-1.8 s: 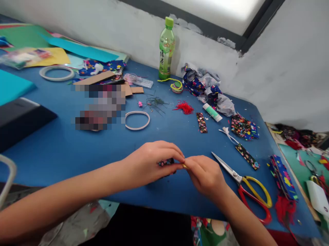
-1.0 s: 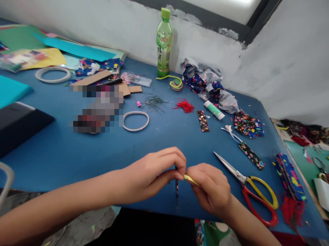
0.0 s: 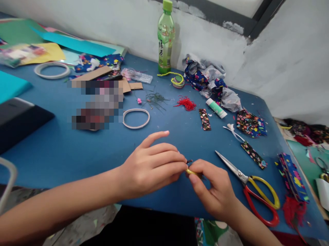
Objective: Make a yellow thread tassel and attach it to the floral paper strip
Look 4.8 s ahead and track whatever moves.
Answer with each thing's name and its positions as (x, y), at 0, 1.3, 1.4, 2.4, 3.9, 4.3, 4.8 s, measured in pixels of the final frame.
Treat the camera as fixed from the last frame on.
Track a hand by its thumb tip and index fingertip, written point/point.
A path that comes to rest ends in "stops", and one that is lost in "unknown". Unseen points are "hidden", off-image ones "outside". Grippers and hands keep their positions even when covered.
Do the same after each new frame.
yellow thread tassel: (191, 172) (186, 171) (185, 172) (183, 173) (186, 175) (184, 173) (185, 172)
left hand: (181, 168)/(185, 168) (183, 172)/(182, 174) (183, 172)/(182, 174) (179, 171)/(181, 175) (177, 172)/(184, 175) (179, 170)/(182, 174) (182, 173)/(181, 178)
right hand: (191, 175)/(188, 180) (185, 178)/(177, 180) (185, 178)/(177, 182) (184, 178)/(178, 183) (186, 181)/(178, 188) (185, 180)/(176, 183) (185, 180)/(179, 179)

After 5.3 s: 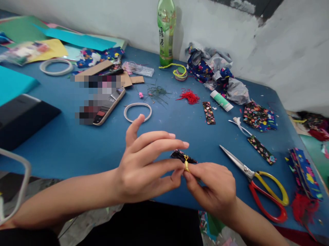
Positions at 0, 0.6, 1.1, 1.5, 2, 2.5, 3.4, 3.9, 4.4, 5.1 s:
yellow thread tassel: (187, 165) (184, 174) (189, 173) (196, 172) (204, 166) (195, 156) (197, 152) stops
black floral paper strip: (182, 156) (185, 166) (174, 169) (175, 172) (177, 168) hidden hidden hidden hidden (184, 179)
left hand: (179, 165)/(182, 168) (177, 169)/(181, 175) (182, 168)/(188, 166) (183, 168)/(185, 173) (182, 165)/(183, 169) (180, 158)/(177, 166) (181, 162)/(179, 172) (183, 165)/(184, 170) (186, 168)/(185, 175) (187, 170)/(183, 181)
right hand: (185, 173)/(180, 173) (186, 178)/(180, 185) (191, 175)/(185, 187) (191, 175)/(189, 181) (202, 180)/(202, 179) (194, 203)/(186, 198) (189, 169)/(185, 174) (194, 168)/(191, 178) (194, 169)/(192, 180) (193, 173)/(191, 174)

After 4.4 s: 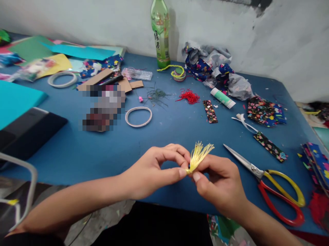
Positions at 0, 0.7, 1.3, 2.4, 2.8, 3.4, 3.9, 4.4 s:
yellow thread tassel: (198, 157) (198, 155) (196, 157) (191, 163) (193, 164) (189, 169) (191, 170) (195, 176)
black floral paper strip: hidden (185, 182) (178, 179) (175, 177) (175, 177) (174, 175) (175, 176) (177, 179)
left hand: (187, 171)/(186, 178) (188, 173)/(184, 184) (186, 168)/(183, 181) (181, 175)/(184, 180) (182, 178)/(184, 182) (182, 176)/(184, 181) (181, 177)/(184, 180) (180, 180)/(180, 186)
right hand: (195, 171)/(194, 183) (194, 175)/(192, 176) (195, 172)/(195, 169) (190, 175)/(191, 179) (199, 180)/(200, 187) (190, 176)/(192, 179) (189, 177)/(194, 182) (205, 174)/(213, 179)

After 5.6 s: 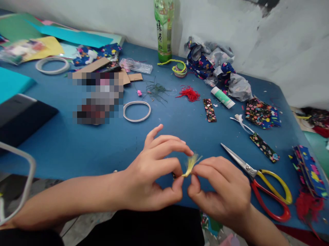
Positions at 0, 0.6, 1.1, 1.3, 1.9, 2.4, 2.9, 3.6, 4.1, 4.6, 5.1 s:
yellow thread tassel: (191, 165) (186, 165) (187, 168) (192, 165) (187, 164) (184, 166) (190, 168) (184, 172) (188, 172) (190, 171) (196, 171)
black floral paper strip: (175, 176) (175, 173) (175, 174) hidden hidden hidden hidden hidden hidden (174, 170) (163, 170)
left hand: (181, 175)/(178, 181) (181, 170)/(177, 178) (182, 172)/(180, 180) (180, 172)/(178, 180) (181, 171)/(178, 179) (181, 172)/(178, 179) (181, 172)/(178, 180) (180, 173)/(178, 180) (180, 173)/(177, 182) (181, 167)/(184, 174) (178, 166)/(175, 181)
right hand: (196, 171)/(192, 177) (192, 173)/(189, 176) (192, 173)/(190, 180) (201, 168)/(197, 174) (193, 171)/(190, 176) (191, 172)/(188, 177) (197, 169)/(194, 175) (191, 172)/(189, 179) (203, 163)/(201, 169) (193, 172)/(189, 169) (196, 170)/(196, 183)

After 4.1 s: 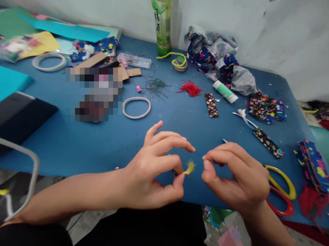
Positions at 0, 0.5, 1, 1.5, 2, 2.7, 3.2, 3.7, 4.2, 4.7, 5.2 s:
yellow thread tassel: (190, 168) (192, 168) (198, 167) (197, 166) (189, 165) (197, 168) (196, 167) (194, 165) (195, 169) (199, 166) (202, 168)
black floral paper strip: hidden (176, 167) (164, 167) (165, 168) (168, 171) (170, 168) (172, 166) (172, 160) (178, 168) (184, 177) (183, 182)
left hand: (181, 170)/(179, 179) (183, 164)/(186, 171) (180, 162)/(177, 177) (181, 166)/(174, 176) (182, 166)/(180, 172) (189, 169)/(193, 169) (186, 166)/(188, 168) (184, 162)/(187, 166) (188, 168)/(188, 172) (187, 167)/(189, 169) (189, 171)/(192, 169)
right hand: (206, 159)/(203, 165) (195, 168)/(191, 166) (198, 167)/(199, 180) (195, 164)/(196, 171) (190, 167)/(187, 165) (193, 168)/(189, 170) (192, 167)/(187, 169) (197, 166)/(192, 168) (196, 168)/(197, 174) (200, 167)/(197, 174) (194, 167)/(192, 174)

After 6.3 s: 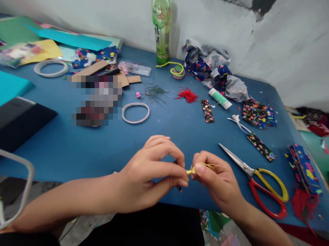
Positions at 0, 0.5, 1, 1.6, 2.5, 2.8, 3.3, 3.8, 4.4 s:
yellow thread tassel: (192, 172) (195, 179) (191, 164) (190, 210) (192, 209) (196, 205) (203, 193) (197, 186) hidden
black floral paper strip: (179, 186) (177, 173) (172, 170) (159, 221) (156, 238) (162, 225) (173, 193) (172, 190) hidden
left hand: (183, 172)/(187, 184) (183, 165)/(183, 171) (180, 156)/(180, 164) (173, 180)/(175, 188) (165, 192)/(171, 206) (171, 184)/(177, 197) (168, 171)/(173, 182) (172, 161)/(171, 169) unknown
right hand: (195, 165)/(197, 179) (186, 185)/(190, 163) (197, 169)/(189, 168) (195, 218)/(203, 240) (199, 201)/(209, 233) (206, 200)/(213, 226) (213, 194)/(217, 219) (207, 193)/(210, 212) unknown

